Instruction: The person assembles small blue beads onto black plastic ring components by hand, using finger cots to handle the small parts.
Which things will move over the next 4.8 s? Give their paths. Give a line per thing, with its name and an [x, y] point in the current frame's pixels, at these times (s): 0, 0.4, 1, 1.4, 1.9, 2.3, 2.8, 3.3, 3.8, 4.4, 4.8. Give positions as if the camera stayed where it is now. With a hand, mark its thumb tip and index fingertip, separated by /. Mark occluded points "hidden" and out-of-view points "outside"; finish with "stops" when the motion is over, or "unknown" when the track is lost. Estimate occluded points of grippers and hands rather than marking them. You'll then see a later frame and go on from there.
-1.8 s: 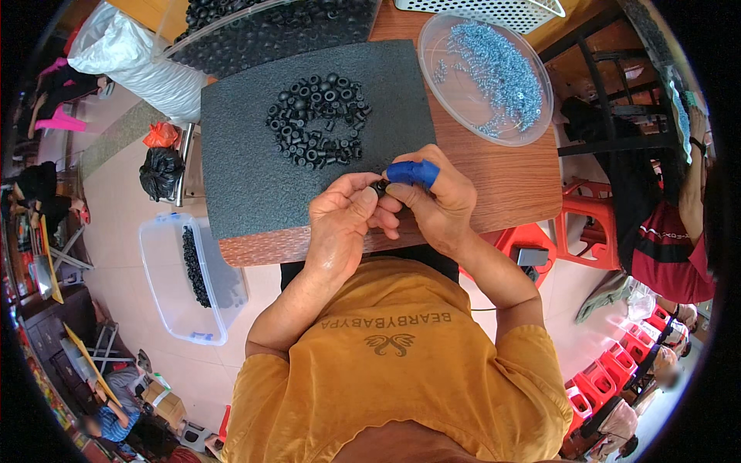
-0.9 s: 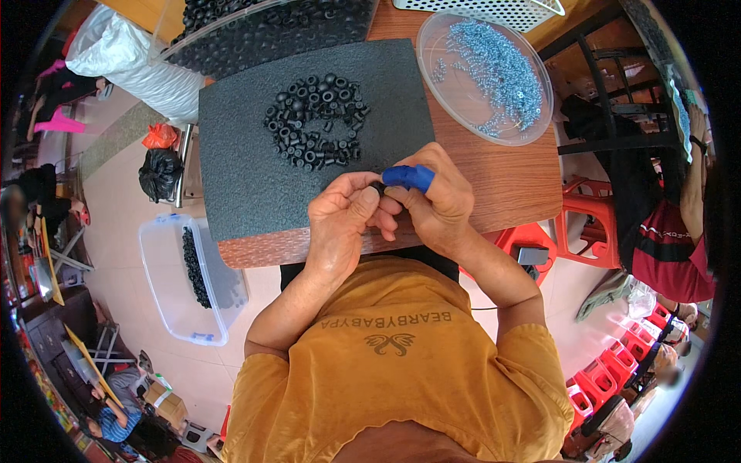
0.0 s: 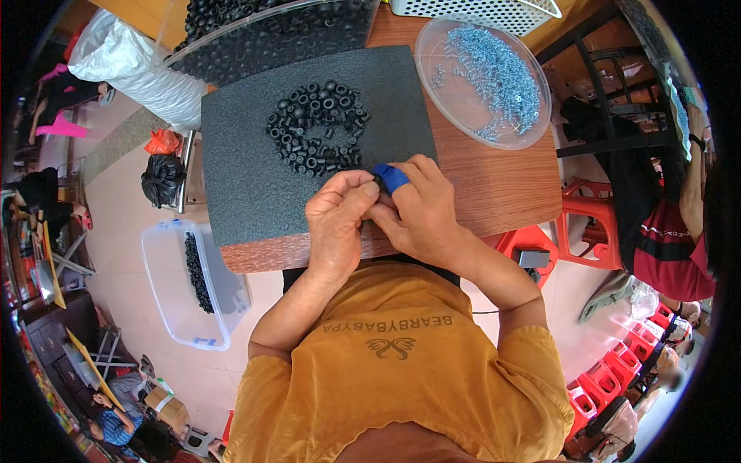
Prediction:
black plastic ring component: hidden hidden hidden hidden hidden hidden [283, 156] [362, 203] [367, 192] [370, 190] [371, 202]
left hand: [370, 183]/[374, 178] [362, 184]/[375, 183] [375, 195]/[385, 194] [375, 192]/[385, 187] [262, 134]/[256, 130] [282, 133]/[276, 123] [285, 158]/[279, 151] [362, 207]/[360, 194] [361, 189]/[367, 179] [370, 198]/[367, 179] [376, 210]/[371, 192]
right hand: [378, 204]/[383, 176] [385, 196]/[392, 178] [390, 224]/[398, 213] [389, 198]/[408, 193] outside outside [453, 90]/[470, 92] [448, 90]/[455, 86] [445, 94]/[454, 91] [387, 195]/[385, 177] [380, 204]/[384, 187]

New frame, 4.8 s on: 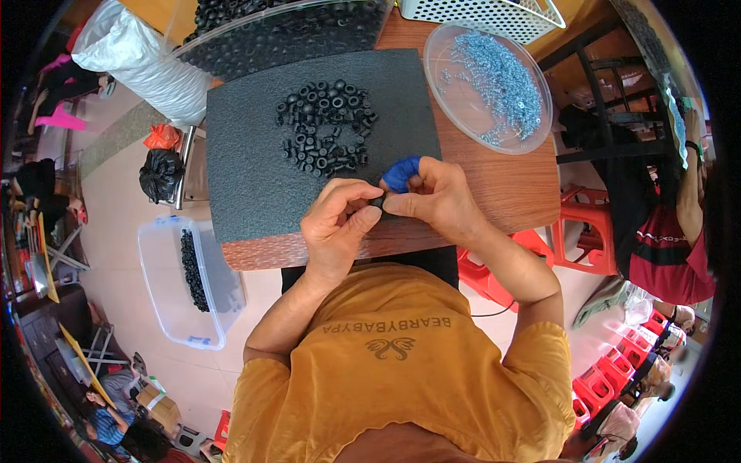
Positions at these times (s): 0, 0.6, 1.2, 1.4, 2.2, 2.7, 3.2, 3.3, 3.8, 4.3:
black plastic ring component: [377, 201] [364, 203] [336, 170] [345, 175] [354, 180] [361, 182] [374, 188] stops
small black plastic ring: hidden hidden [377, 161] [374, 172] hidden hidden [383, 184] stops
small blue bead: [383, 196] [368, 201] [337, 168] [347, 172] hidden hidden hidden hidden hidden hidden
left hand: [383, 210]/[378, 192] [365, 210]/[362, 193] [339, 172]/[336, 159] [347, 176]/[347, 163] [352, 184]/[349, 169] [360, 187]/[357, 170] [370, 190]/[376, 177] [371, 191]/[378, 179] stops
right hand: [387, 204]/[390, 188] [368, 162]/[387, 158] [385, 171]/[391, 161] [379, 180]/[386, 161] [367, 201]/[383, 196] [371, 204]/[387, 193] [394, 186]/[396, 172] stops

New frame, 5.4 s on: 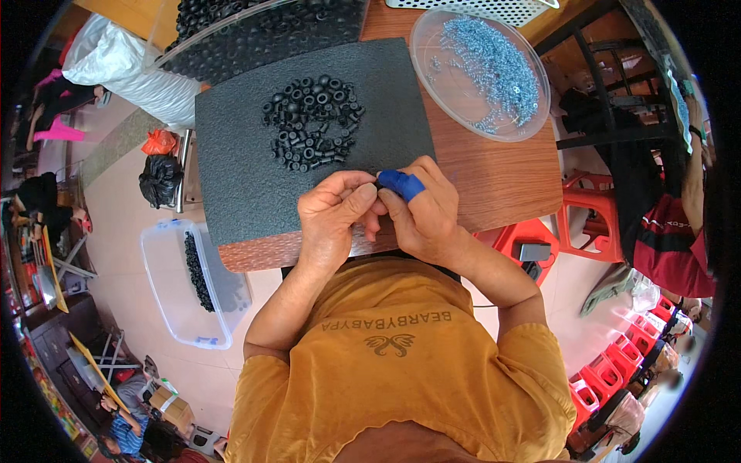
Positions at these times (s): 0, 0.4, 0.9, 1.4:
left hand: [369, 187]/[375, 181] [361, 181]/[365, 181] [359, 177]/[365, 178] [353, 182]/[371, 187]
right hand: [387, 199]/[387, 187] [380, 201]/[393, 176] [371, 197]/[378, 178] [377, 205]/[383, 192]

